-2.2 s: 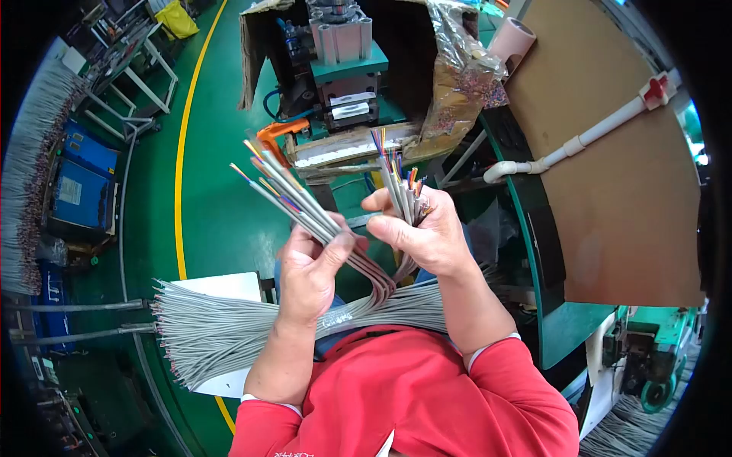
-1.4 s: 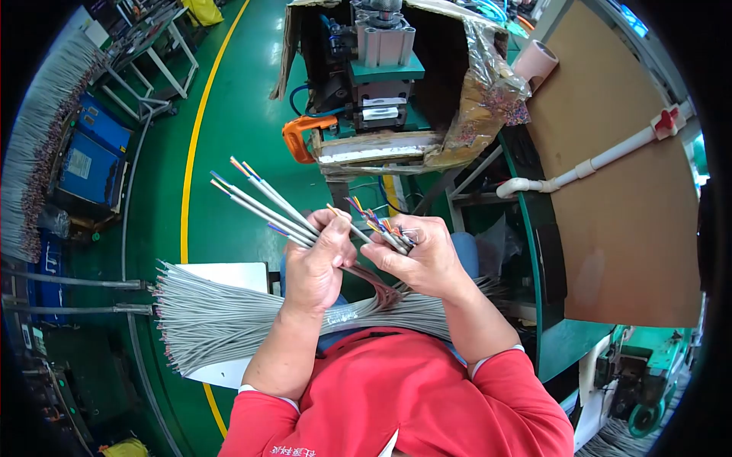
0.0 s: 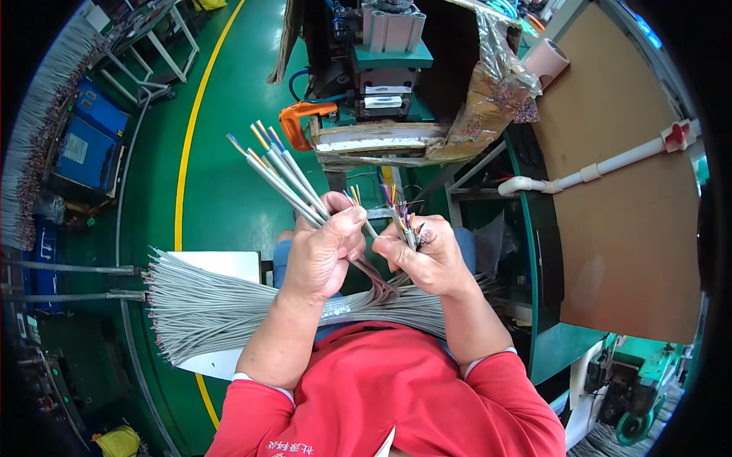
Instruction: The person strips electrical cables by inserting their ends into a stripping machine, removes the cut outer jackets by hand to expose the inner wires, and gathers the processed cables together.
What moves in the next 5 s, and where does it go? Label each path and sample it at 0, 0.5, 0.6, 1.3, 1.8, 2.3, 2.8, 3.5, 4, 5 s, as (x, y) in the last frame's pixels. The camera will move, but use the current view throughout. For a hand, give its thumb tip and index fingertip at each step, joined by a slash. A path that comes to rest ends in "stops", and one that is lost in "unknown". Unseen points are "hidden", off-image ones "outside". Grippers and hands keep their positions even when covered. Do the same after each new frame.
bunch of grey cables with tight coloured tips: (302, 199) (288, 204) (281, 213) (272, 213) (323, 214) (294, 208) (279, 216) (282, 250) (288, 204) (290, 211)
bunch of grey cables with fanned wire ends: (406, 232) (435, 179) (430, 172) (418, 161) (411, 202) (410, 212) (391, 238) (397, 230) (398, 234) (409, 226)
left hand: (353, 210)/(349, 212) (333, 204)/(340, 209) (325, 209)/(335, 212) (313, 211)/(326, 211) (382, 236)/(383, 228) (353, 223)/(358, 222) (325, 217)/(331, 210) (369, 267)/(370, 224) (333, 199)/(345, 199) (349, 217)/(348, 218)
right hand: (382, 243)/(384, 251) (409, 158)/(406, 170) (414, 141)/(409, 153) (404, 131)/(398, 144) (386, 204)/(382, 204) (381, 223)/(385, 228) (365, 248)/(375, 249) (371, 241)/(379, 244) (374, 251)/(384, 257) (381, 244)/(380, 256)

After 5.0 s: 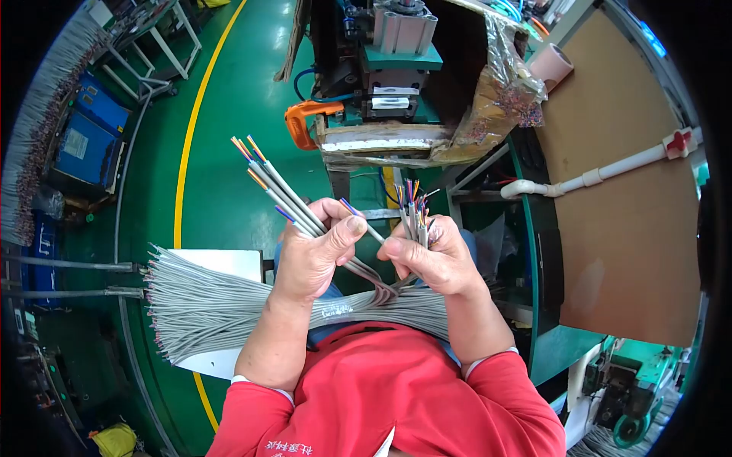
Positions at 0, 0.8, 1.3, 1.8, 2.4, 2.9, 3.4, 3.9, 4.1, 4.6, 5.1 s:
bunch of grey cables with tight coloured tips: (297, 210) (290, 200) (260, 214) (277, 204) (331, 220) (281, 221) (284, 261) (305, 276) (295, 219) (278, 209) (290, 213)
bunch of grey cables with fanned wire ends: (416, 227) (400, 252) (430, 170) (422, 162) (412, 206) (394, 240) (403, 228) (410, 226) (403, 239) stops
left hand: (357, 217)/(355, 219) (339, 206)/(335, 209) (300, 212)/(298, 216) (311, 207)/(319, 201) (382, 243)/(380, 236) (324, 216)/(336, 214) (363, 269)/(371, 247) (373, 263)/(375, 229) (347, 217)/(352, 208) (320, 197)/(335, 201) (350, 220)/(350, 217)
right hand: (388, 245)/(387, 257) (374, 253)/(379, 255) (413, 136)/(408, 152) (407, 126)/(401, 140) (377, 214)/(376, 201) (372, 251)/(380, 257) (374, 237)/(382, 246) (383, 240)/(392, 254) (377, 256)/(386, 265) stops

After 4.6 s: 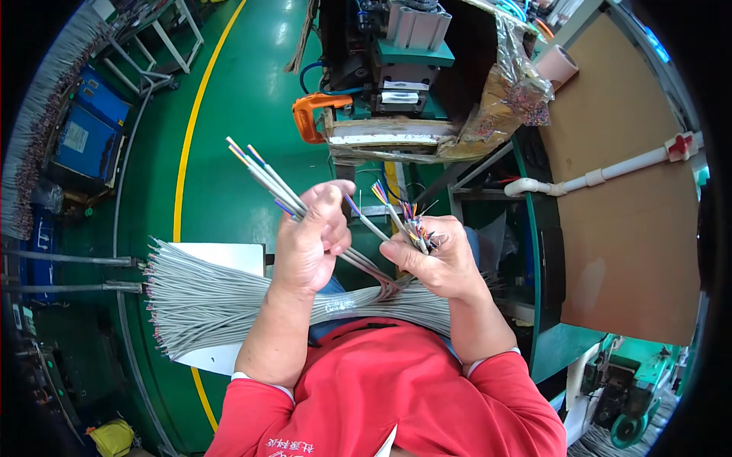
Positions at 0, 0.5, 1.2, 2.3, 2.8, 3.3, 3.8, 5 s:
bunch of grey cables with tight coloured tips: (288, 200) (301, 204) (303, 201) (277, 209) (327, 204) (345, 216) (303, 216) (299, 221)
bunch of grey cables with fanned wire ends: (413, 235) (416, 233) (411, 244) (431, 164) (449, 199) (429, 203) (413, 235) (415, 232)
left hand: (331, 188)/(346, 193) (362, 212)/(361, 209) (354, 208)/(354, 211) (315, 200)/(326, 205) (363, 220)/(366, 208) (389, 237)/(389, 223) (355, 219)/(363, 210) (348, 223)/(356, 213)
right hand: (387, 250)/(396, 253) (391, 248)/(398, 255) (386, 253)/(395, 256) (415, 124)/(412, 134) (420, 199)/(412, 198) (399, 214)/(396, 209) (388, 248)/(400, 250) (387, 252)/(391, 250)

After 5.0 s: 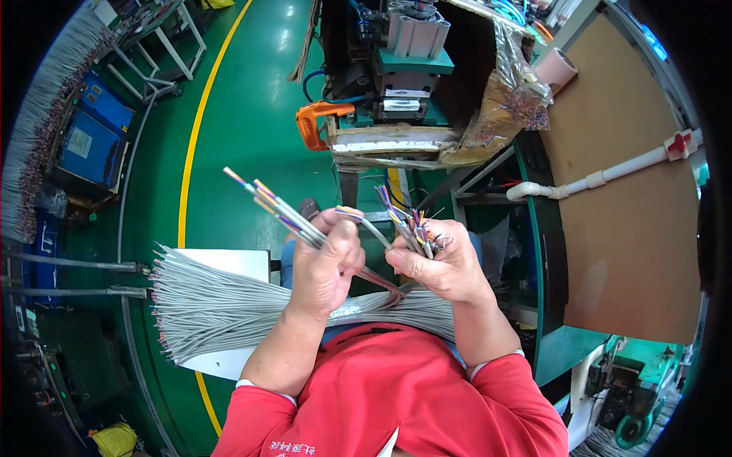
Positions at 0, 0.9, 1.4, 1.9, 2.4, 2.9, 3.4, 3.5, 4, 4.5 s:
bunch of grey cables with tight coloured tips: (304, 228) (294, 236) (302, 232) (303, 233) (304, 221) (288, 201) (281, 222) (280, 221) (286, 226) (326, 215)
bunch of grey cables with fanned wire ends: (417, 238) (410, 245) (415, 246) (400, 255) (406, 271) (424, 246) (422, 185) (420, 183) (418, 178) (420, 249)
left hand: (352, 230)/(359, 220) (338, 247)/(341, 216) (355, 237)/(358, 229) (356, 241)/(352, 237) (351, 234)/(340, 236) (337, 202)/(332, 206) (322, 226)/(324, 225) (321, 226)/(323, 225) (327, 228)/(332, 225) (358, 234)/(371, 229)
right hand: (390, 257)/(394, 256) (391, 262)/(401, 259) (390, 268)/(403, 265) (381, 276)/(392, 274) (391, 285)/(397, 276) (407, 275)/(410, 264) (422, 154)/(420, 166) (418, 150)/(418, 162) (414, 146)/(416, 160) (421, 230)/(429, 237)

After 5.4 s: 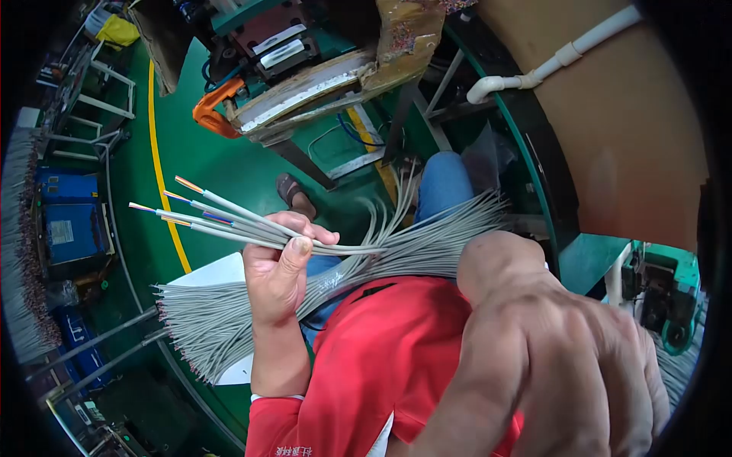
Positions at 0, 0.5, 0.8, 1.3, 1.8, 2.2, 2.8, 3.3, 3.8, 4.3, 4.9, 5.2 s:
bunch of grey cables with tight coloured tips: (258, 231) (260, 225) (257, 228) (247, 262) (218, 240) (230, 296) (213, 235) (221, 234) (218, 232) (223, 235) (204, 244) (192, 255)
single grey cable: hidden hidden hidden (253, 227) (294, 224) (301, 194) (287, 230) (294, 224) (292, 236) (293, 238) (301, 133) (305, 80)
left hand: (304, 241)/(301, 221) (309, 238)/(307, 219) (296, 250)/(294, 229) (308, 255)/(295, 216) (271, 220)/(273, 210) (291, 261)/(292, 233) (252, 213)/(266, 210) (279, 221)/(274, 220) (273, 230)/(262, 231) (278, 235)/(268, 232) (242, 225)/(239, 233) (230, 237)/(231, 237)
right hand: (482, 385)/(466, 282) (517, 380)/(529, 323) (585, 384)/(600, 353) (283, 251)/(292, 234) (307, 240)/(319, 236) (309, 215)/(321, 219) (305, 236)/(315, 250) (309, 235)/(318, 242) (310, 250)/(322, 248) (302, 248)/(313, 245) (307, 146)/(322, 163) (299, 73)/(306, 97)

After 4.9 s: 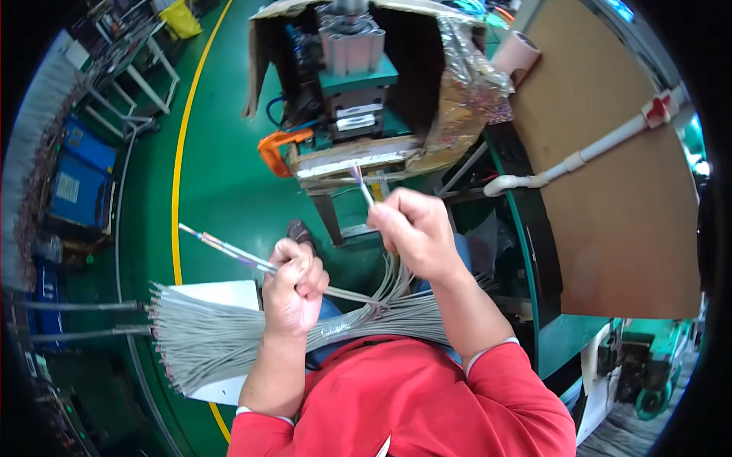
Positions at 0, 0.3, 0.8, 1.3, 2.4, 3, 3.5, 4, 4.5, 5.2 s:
bunch of grey cables with tight coloured tips: (258, 264) (248, 270) (247, 277) (317, 242) (286, 279) (263, 244) (264, 257) (264, 262) (266, 260) (233, 293)
single grey cable: (369, 200) (375, 154) (376, 153) (374, 216) (369, 244) (358, 260) (352, 265) (345, 270) (353, 268) (402, 157)
left hand: (300, 258)/(292, 265) (290, 266)/(287, 266) (293, 279)/(294, 271) (354, 267)/(358, 255) (339, 280)/(338, 253) (303, 238)/(315, 231) (318, 256)/(321, 251) (315, 255)/(310, 265) (312, 252)/(308, 260) (291, 302)/(288, 297)
right hand: (373, 212)/(379, 227) (373, 148)/(371, 169) (371, 135)/(368, 155) (351, 245)/(356, 241) (349, 263)/(363, 269) (345, 281)/(354, 284) unknown

